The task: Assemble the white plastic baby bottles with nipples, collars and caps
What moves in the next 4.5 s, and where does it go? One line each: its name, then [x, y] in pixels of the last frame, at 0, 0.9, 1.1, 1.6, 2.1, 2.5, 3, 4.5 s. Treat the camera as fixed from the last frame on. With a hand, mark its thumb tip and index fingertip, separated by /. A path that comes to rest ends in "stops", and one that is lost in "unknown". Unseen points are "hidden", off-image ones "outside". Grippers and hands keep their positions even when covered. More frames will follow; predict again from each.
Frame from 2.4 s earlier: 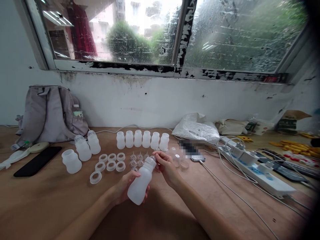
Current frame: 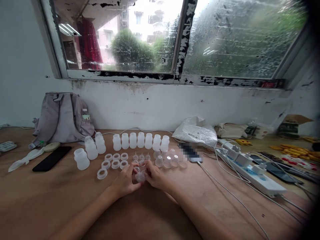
white plastic baby bottle: [101, 145] [101, 145] [101, 145] [106, 142] [139, 164] [140, 166] [146, 188] [142, 179]
white bottle collar ring: [139, 177] [103, 172] stops
white bottle collar ring: [99, 137] [99, 137] [104, 139] [119, 145] [136, 151] [136, 155] [149, 167] [143, 163]
clear silicone nipple: hidden hidden hidden hidden hidden [135, 151] [150, 161] [145, 156]
clear dome bottle cap: [98, 135] [98, 135] [103, 136] [117, 141] [135, 147] [135, 152] [150, 161] [161, 171]
left hand: [141, 183]/[140, 167] [112, 168]/[113, 160] [103, 141]/[102, 134] [109, 132]/[106, 129] [138, 143]/[135, 142] [144, 164]/[142, 160] [150, 169]/[154, 176] [148, 167]/[147, 168]
right hand: [148, 173]/[142, 167] [146, 170]/[145, 167] [145, 170]/[145, 166] [147, 167]/[147, 164] [141, 175]/[144, 158] [143, 178]/[141, 164] [151, 159]/[147, 158] [161, 171]/[161, 165]

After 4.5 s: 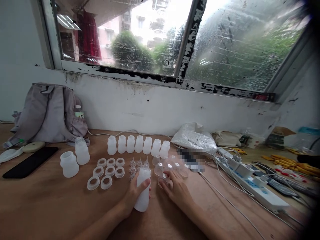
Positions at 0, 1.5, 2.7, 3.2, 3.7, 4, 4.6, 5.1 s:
white plastic baby bottle: [142, 192] [143, 202] [101, 146] [104, 147] stops
white bottle collar ring: [145, 173] [151, 178] [145, 196] [141, 196] [138, 193] [135, 192] [132, 192] [128, 187]
clear silicone nipple: [146, 165] [152, 170] [144, 186] [140, 189] [137, 188] [136, 187] [135, 189] [148, 179]
left hand: [151, 178]/[148, 179] [152, 189]/[153, 188] [107, 144]/[99, 138] [114, 146]/[108, 138] [134, 198]/[137, 190] [138, 203]/[136, 189] [135, 201]/[135, 187] [132, 197]/[132, 184]
right hand: [163, 181]/[163, 175] [154, 165]/[154, 171] [144, 186]/[141, 189] [137, 197]/[138, 187] [138, 189]/[137, 189] [139, 191]/[135, 189] [141, 190]/[140, 186] [148, 183]/[145, 177]

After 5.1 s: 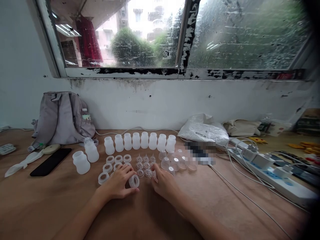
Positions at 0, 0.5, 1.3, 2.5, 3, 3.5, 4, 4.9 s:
white plastic baby bottle: [91, 152] [91, 152] [91, 152] [113, 155] [152, 178] [148, 205] [145, 180] [146, 185]
white bottle collar ring: [134, 181] [132, 183] [126, 177] stops
white bottle collar ring: [89, 143] [89, 143] [89, 143] [110, 140] [156, 168] [158, 182] [145, 162] [153, 169]
clear silicone nipple: hidden hidden hidden hidden [158, 163] [162, 176] [144, 155] [148, 159]
clear dome bottle cap: [88, 140] [88, 140] [88, 140] [110, 134] [159, 163] [173, 164] [185, 165] [181, 175]
left hand: [138, 190]/[138, 178] [137, 196]/[137, 180] [132, 187]/[132, 168] [113, 138]/[113, 129] [158, 187]/[154, 170] [156, 198]/[163, 188] [146, 173]/[149, 171] [151, 192]/[153, 185]
right hand: [154, 177]/[151, 172] [162, 178]/[156, 170] [157, 173]/[157, 172] [154, 168]/[154, 165] [162, 162]/[158, 169] unknown

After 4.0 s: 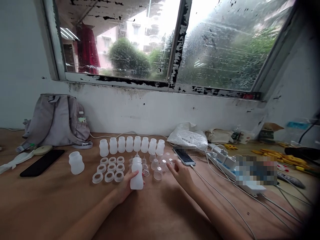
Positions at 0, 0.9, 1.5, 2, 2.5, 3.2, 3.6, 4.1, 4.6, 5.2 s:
white plastic baby bottle: [137, 177] [138, 181] [129, 180] [133, 179] [132, 179] [133, 183] [99, 147] [95, 151] [95, 151] [92, 151]
white plastic baby bottle: [77, 163] [77, 163] [77, 163] [77, 163] [77, 163] [77, 163] [77, 163] [77, 163] [77, 163] [86, 158]
white bottle collar ring: [137, 161] [143, 167] [139, 165] [143, 164] [143, 165] [147, 162] [144, 166] [136, 176] [135, 185] [135, 184]
clear silicone nipple: [137, 155] [140, 158] [142, 161] [146, 160] [147, 160] [149, 158] [145, 162] [135, 171] [134, 180] [135, 180]
clear dome bottle cap: [170, 164] [166, 173] stops
left hand: [138, 170]/[141, 169] [141, 186]/[143, 180] [129, 171]/[140, 177] [132, 164]/[145, 174] [133, 166]/[145, 175] [135, 174]/[141, 173] [104, 147]/[100, 139] [96, 152]/[92, 145] [92, 154]/[87, 144] [91, 157]/[87, 149]
right hand: [168, 163]/[170, 165] [141, 160]/[144, 167] [143, 162]/[139, 160] [148, 157]/[146, 159] [149, 156]/[149, 161] [152, 155]/[149, 153] [146, 159]/[143, 157] [138, 169]/[136, 172] [133, 180]/[135, 179] [134, 185]/[135, 179]

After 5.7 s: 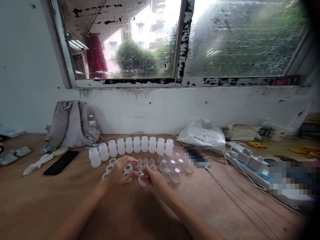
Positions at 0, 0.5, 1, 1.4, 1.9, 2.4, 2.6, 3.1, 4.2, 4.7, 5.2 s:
white bottle collar ring: [127, 177] [127, 177] [127, 177] [127, 177] [127, 177] [127, 177] [127, 177] [126, 180] [134, 184] [134, 185] [143, 176]
white bottle collar ring: [143, 180] [140, 179] [136, 178] [118, 166] [97, 172] [97, 172] [97, 174] [94, 178] stops
clear silicone nipple: [143, 176] [142, 175] [139, 176] [140, 180] [138, 182] [138, 182] [138, 182] [138, 182] [142, 183] [142, 183] [145, 176]
left hand: [136, 170]/[137, 160] [143, 184]/[145, 169] [139, 183]/[142, 166] [123, 164]/[122, 161] [101, 170]/[103, 168] [98, 172]/[100, 166] [103, 170]/[106, 165] [123, 187]/[125, 184] [135, 193]/[137, 180] [134, 186]/[135, 183] [141, 176]/[143, 174]
right hand: [143, 176]/[144, 177] [143, 175]/[142, 176] [144, 180]/[139, 173] [143, 185]/[139, 178] [146, 181]/[144, 174] [150, 181]/[146, 174] [149, 182]/[144, 178] [146, 186]/[140, 184] [146, 188]/[140, 188] [146, 188]/[140, 185] [147, 180]/[146, 178]

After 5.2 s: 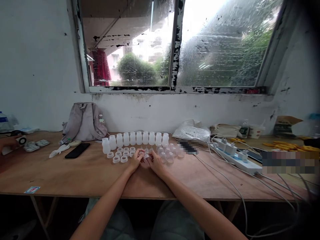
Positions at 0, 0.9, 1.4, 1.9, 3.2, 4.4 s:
white plastic baby bottle: [106, 145] [106, 145] [106, 145] [106, 145] [136, 158] [135, 158]
left hand: [144, 154]/[145, 153] [147, 161]/[149, 156] [144, 160]/[149, 155] [110, 143]/[102, 139] [137, 157]/[136, 155] [135, 156]/[135, 155]

